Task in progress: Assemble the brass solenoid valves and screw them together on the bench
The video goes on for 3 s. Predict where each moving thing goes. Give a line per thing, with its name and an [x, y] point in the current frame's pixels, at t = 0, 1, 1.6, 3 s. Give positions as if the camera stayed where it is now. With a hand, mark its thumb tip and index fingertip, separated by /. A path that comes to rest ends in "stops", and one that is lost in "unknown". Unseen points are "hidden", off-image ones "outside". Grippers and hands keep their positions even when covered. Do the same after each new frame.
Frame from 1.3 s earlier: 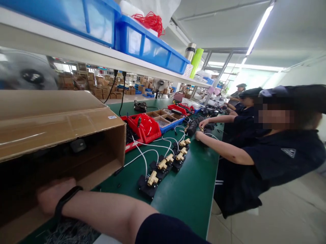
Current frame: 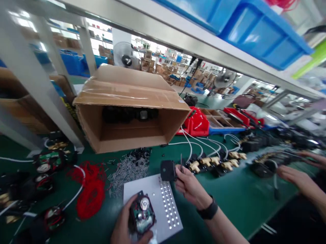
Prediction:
brass solenoid valve with white cable: [143, 213] [168, 234] [151, 234] [156, 232]
black plastic valve cover: [168, 170] [179, 234] [159, 233] hidden
black tweezers: [181, 164] hidden [171, 227] outside
left hand: [148, 224]/[137, 198] outside/[164, 215] outside/[149, 213] [127, 177]/[126, 178]
right hand: [176, 168]/[178, 174] [182, 228]/[170, 213] outside/[157, 231] outside/[159, 239]

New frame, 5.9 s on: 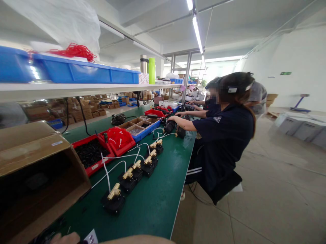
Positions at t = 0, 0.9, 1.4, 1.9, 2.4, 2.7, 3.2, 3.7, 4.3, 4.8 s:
black tweezers: hidden [84, 236] outside outside outside outside [64, 240] outside outside hidden

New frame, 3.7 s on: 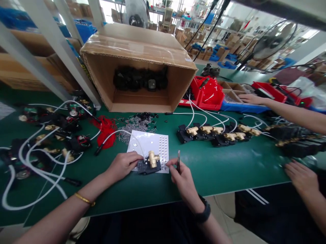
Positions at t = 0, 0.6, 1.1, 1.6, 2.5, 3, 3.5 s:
black tweezers: [179, 162] [167, 175] hidden hidden hidden hidden hidden
left hand: [138, 160]/[144, 161] [135, 159]/[141, 158] [119, 150]/[120, 145] [126, 161]/[126, 162] [129, 163]/[124, 164] [125, 163]/[124, 160] [134, 172]/[135, 173]
right hand: [170, 165]/[169, 165] [166, 177]/[159, 173] [149, 172]/[154, 154] stops

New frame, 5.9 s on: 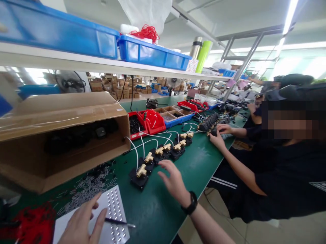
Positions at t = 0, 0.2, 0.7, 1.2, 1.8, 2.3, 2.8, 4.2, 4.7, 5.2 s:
brass solenoid valve with white cable: [141, 176] [143, 171] [148, 164] [134, 181] stops
brass solenoid valve with white cable: [149, 161] [149, 161] [157, 156] [146, 174] stops
brass solenoid valve with white cable: [159, 154] [159, 154] [159, 154] [157, 157] [157, 159] [158, 166] [166, 170] [155, 174] stops
brass solenoid valve with white cable: [167, 150] [167, 150] [174, 147] [167, 149] [166, 151] [167, 159] [177, 165] [165, 168] stops
brass solenoid valve with white cable: [176, 151] [176, 151] [176, 151] [176, 151] [176, 151] [176, 151] [185, 159] [174, 166] stops
brass solenoid valve with white cable: [182, 146] [182, 146] [180, 146] [179, 146] [179, 147] [181, 151] hidden [183, 162] stops
brass solenoid valve with white cable: [183, 137] [183, 137] [183, 137] [185, 136] [185, 141] [187, 145] [191, 153] [190, 157] stops
brass solenoid valve with white cable: [190, 137] [190, 137] [190, 137] [191, 137] [191, 140] [193, 143] [198, 149] [196, 154] stops
left hand: [111, 204]/[108, 189] [145, 172]/[138, 161] [154, 160]/[154, 157] [165, 150]/[166, 141] [167, 146]/[168, 140] [171, 152]/[174, 149] [172, 162]/[174, 156] [169, 202]/[174, 186] [181, 221]/[189, 204] [182, 229]/[187, 206]
right hand: [162, 172]/[161, 164] [182, 157]/[186, 144] [171, 151]/[173, 141] [183, 138]/[181, 135] [182, 146]/[180, 139] [183, 149]/[182, 145] [189, 162]/[185, 151] [214, 154]/[211, 151] [218, 176]/[218, 179] [200, 178]/[201, 176]

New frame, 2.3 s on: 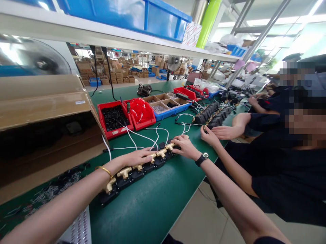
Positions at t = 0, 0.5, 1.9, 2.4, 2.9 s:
brass solenoid valve with white cable: [139, 171] [146, 176] [134, 181] stops
brass solenoid valve with white cable: [150, 163] [161, 171] [148, 173] stops
brass solenoid valve with white cable: [160, 159] [172, 163] [160, 169] stops
brass solenoid valve with white cable: [170, 150] hidden [170, 163] stops
brass solenoid valve with white cable: [177, 143] [181, 155] [179, 157] stops
brass solenoid valve with white cable: [184, 141] [190, 150] [187, 153] stops
left hand: [153, 157]/[159, 152] [151, 174]/[158, 162] [141, 228]/[149, 209] [161, 233]/[172, 213] outside/[168, 221]
right hand: [172, 150]/[171, 143] [175, 168]/[173, 153] [208, 156]/[205, 152] [210, 187]/[209, 188] [186, 193]/[187, 188]

